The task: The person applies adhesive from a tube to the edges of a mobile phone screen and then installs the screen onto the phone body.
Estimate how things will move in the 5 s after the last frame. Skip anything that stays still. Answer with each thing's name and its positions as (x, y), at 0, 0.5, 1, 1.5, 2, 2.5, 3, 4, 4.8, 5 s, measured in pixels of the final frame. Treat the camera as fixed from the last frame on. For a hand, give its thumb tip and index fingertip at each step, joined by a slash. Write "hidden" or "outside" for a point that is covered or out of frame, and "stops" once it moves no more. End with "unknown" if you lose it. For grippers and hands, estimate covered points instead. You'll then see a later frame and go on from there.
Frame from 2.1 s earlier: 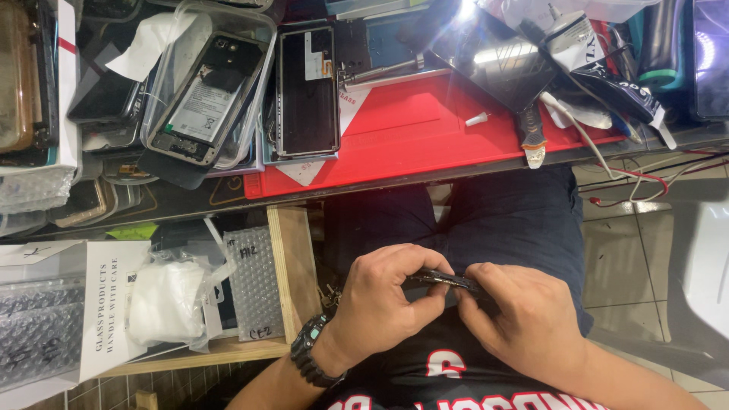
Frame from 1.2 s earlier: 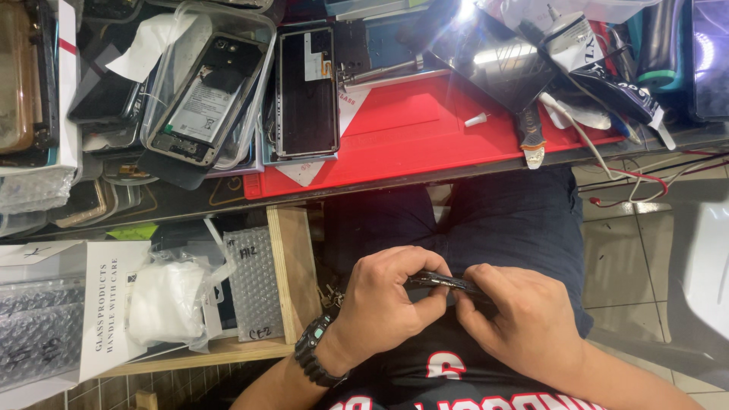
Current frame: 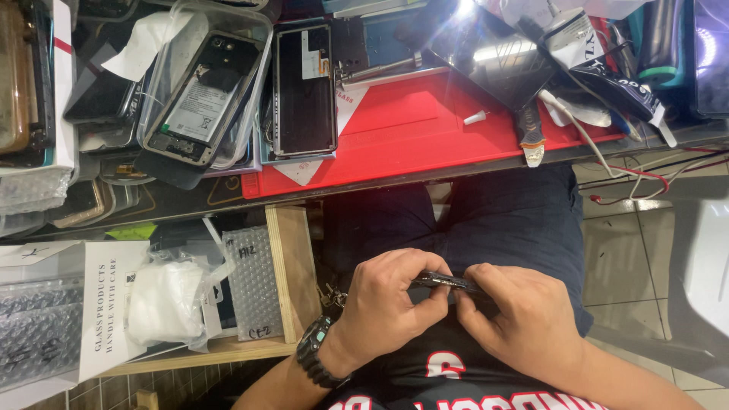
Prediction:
opened phone body with orange flex cable: (453, 282) (455, 280) (456, 278) (456, 278) (476, 267) (476, 265) (477, 255) (478, 264) (475, 270) (473, 268)
left hand: (445, 289)/(444, 277) (440, 287)/(445, 271) (441, 284)/(444, 270) (448, 282)/(445, 272) (474, 282)/(466, 256) (468, 273)/(463, 263) (468, 272)/(466, 246) (464, 264)/(465, 256) (461, 270)/(460, 262) (461, 266)/(459, 260)
right hand: (461, 298)/(471, 281) (463, 296)/(475, 283) (462, 293)/(474, 278) (462, 292)/(472, 277) (487, 273)/(481, 268) (483, 275)/(482, 263) (490, 259)/(483, 242) (487, 266)/(479, 252) (484, 274)/(482, 268) (484, 272)/(479, 262)

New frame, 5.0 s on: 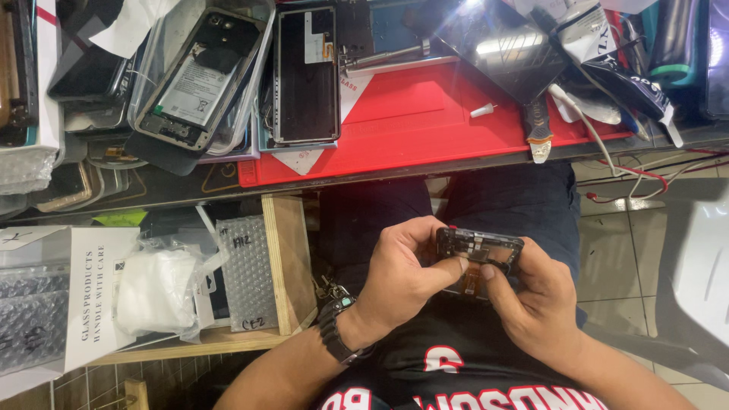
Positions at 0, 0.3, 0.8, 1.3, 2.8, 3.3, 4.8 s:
opened phone body with orange flex cable: (476, 262) (465, 248) (438, 191) (422, 158) (437, 121) stops
black and white adhesive tube: (618, 75) (618, 75) (618, 75) (618, 75) (618, 75) (618, 75) (503, 255)
small white tube cap: (482, 110) (482, 110) (482, 110) hidden (616, 132) (631, 137) (447, 245)
left hand: (465, 259)/(462, 254) (457, 249)/(461, 232) (417, 228)/(333, 163) (404, 187)/(425, 90) (423, 192)/(370, 81) (469, 198)/(422, 80) (442, 244)/(454, 235)
right hand: (486, 266)/(482, 256) (468, 269)/(480, 221) (465, 237)/(469, 159) (447, 197)/(427, 119) (611, 138)/(621, 121) (626, 145)/(638, 138) (503, 267)/(498, 232)

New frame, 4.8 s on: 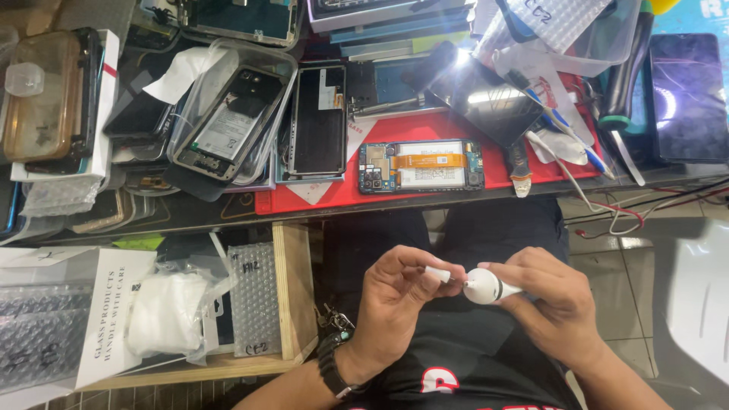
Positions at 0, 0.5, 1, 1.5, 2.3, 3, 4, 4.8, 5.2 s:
black and white adhesive tube: (492, 287) (489, 290) (488, 293) (488, 291) (488, 294) (574, 220) (598, 5) (631, 10) (631, 10)
small white tube cap: (437, 274) (443, 280) (445, 283) (445, 280) (455, 290) hidden hidden hidden hidden
left hand: (433, 274)/(444, 266) (442, 283)/(446, 272) (444, 285)/(448, 275) (441, 282)/(447, 273) (452, 294)/(452, 279) (470, 301)/(457, 243) (397, 258)/(401, 250) (374, 254)/(372, 272) (457, 309)/(447, 299)
right hand: (491, 299)/(486, 265) (485, 301)/(482, 269) (485, 304)/(483, 270) (483, 303)/(483, 269) (492, 307)/(489, 270) (591, 213)/(584, 190) (610, 22)/(621, 2) (703, 179)/(717, 186) (537, 276)/(541, 267)

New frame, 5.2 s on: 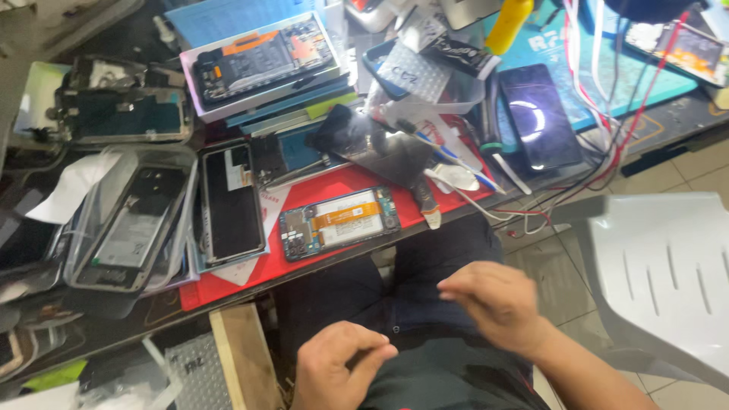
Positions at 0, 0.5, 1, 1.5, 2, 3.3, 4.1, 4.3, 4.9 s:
metal precision screwdriver: (296, 173) (296, 173) (296, 173) (296, 173) (280, 171) (350, 135) (264, 168) (264, 174) (286, 133)
black screen panel with white label: (231, 203) (231, 203) (231, 203) (231, 203) (231, 203) (231, 203) (215, 188) (217, 191) (254, 168)
left hand: (389, 347)/(377, 341) (386, 346)/(379, 350) (420, 386)/(369, 299) (400, 336)/(390, 319) (221, 276)/(204, 270) (192, 272)/(191, 259) (177, 260)/(175, 248) (193, 255)/(181, 246) (232, 223)/(167, 205)
right hand: (447, 292)/(446, 284) (449, 317)/(453, 282) (422, 404)/(394, 301) (321, 187)/(306, 182) (285, 173)/(290, 165) (321, 140)/(319, 134) (225, 195)/(253, 191) (226, 201)/(257, 206) (270, 159)/(285, 159)

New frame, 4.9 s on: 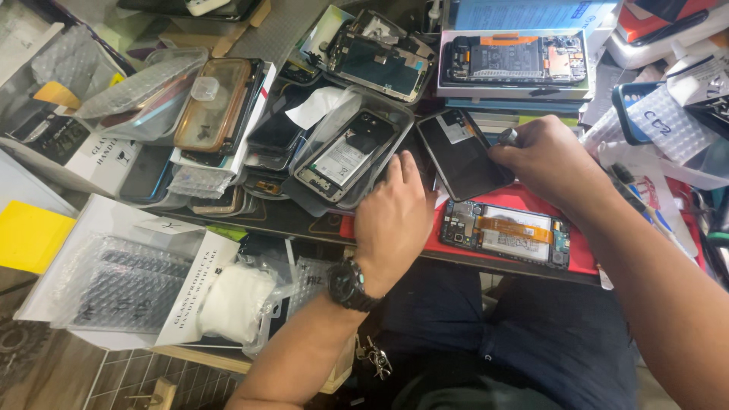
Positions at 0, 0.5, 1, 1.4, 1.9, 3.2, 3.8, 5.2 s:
metal precision screwdriver: (506, 138) (504, 139) (497, 142) (493, 142) (499, 145) (444, 176) (444, 188) (632, 345)
black motherboard cover: hidden hidden hidden hidden hidden (396, 239) (395, 241) (469, 324)
left hand: (435, 191)/(400, 151) (414, 187)/(410, 174) (418, 186)/(416, 176) (408, 180)/(419, 145) (421, 175)/(421, 150) (389, 222)/(386, 216) (387, 225)/(384, 218) (473, 296)/(472, 299)
right hand: (495, 155)/(503, 161) (494, 154)/(504, 164) (485, 158)/(504, 172) (483, 157)/(500, 159) (493, 154)/(509, 148) (446, 191)/(440, 178) (449, 195)/(435, 185) (573, 317)/(581, 305)

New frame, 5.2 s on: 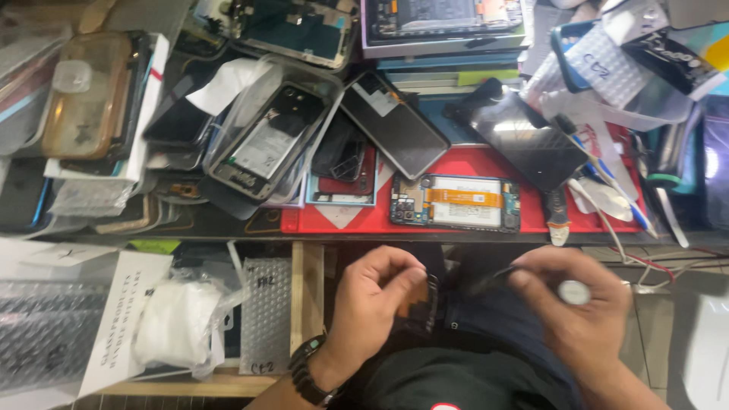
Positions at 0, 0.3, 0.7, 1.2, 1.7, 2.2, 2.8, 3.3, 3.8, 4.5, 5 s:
opened phone body with orange flex cable: (456, 204) (456, 204) (481, 209) (487, 212) stops
metal precision screwdriver: (572, 293) (555, 283) (536, 281) (534, 280) (531, 277) (530, 277) (536, 275) (529, 276) (528, 288) (523, 298) (521, 296)
black motherboard cover: (419, 303) (417, 271) hidden hidden hidden hidden hidden hidden hidden hidden hidden
small speaker cover plate: (492, 277) (528, 214) (523, 211) (524, 211) (521, 210) (519, 212) (517, 212) (515, 210) (518, 210) (514, 221) (514, 219)
left hand: (419, 273)/(419, 276) (430, 224)/(439, 221) (499, 248)/(510, 167) (510, 244)/(523, 172) (507, 242)/(519, 181) (509, 240)/(522, 181) (507, 224)/(520, 181) (508, 222)/(513, 182) (516, 225)/(516, 184) (510, 220)/(517, 198) (510, 227)/(519, 197)
right hand: (517, 274)/(523, 261) (548, 239)/(548, 231) (537, 239)/(538, 227) (539, 242)/(534, 227) (534, 246)/(528, 229) (536, 260)/(524, 231) (545, 264)/(523, 231) (533, 268)/(521, 233) (532, 260)/(518, 238) (526, 263)/(512, 242) (526, 264)/(514, 240)

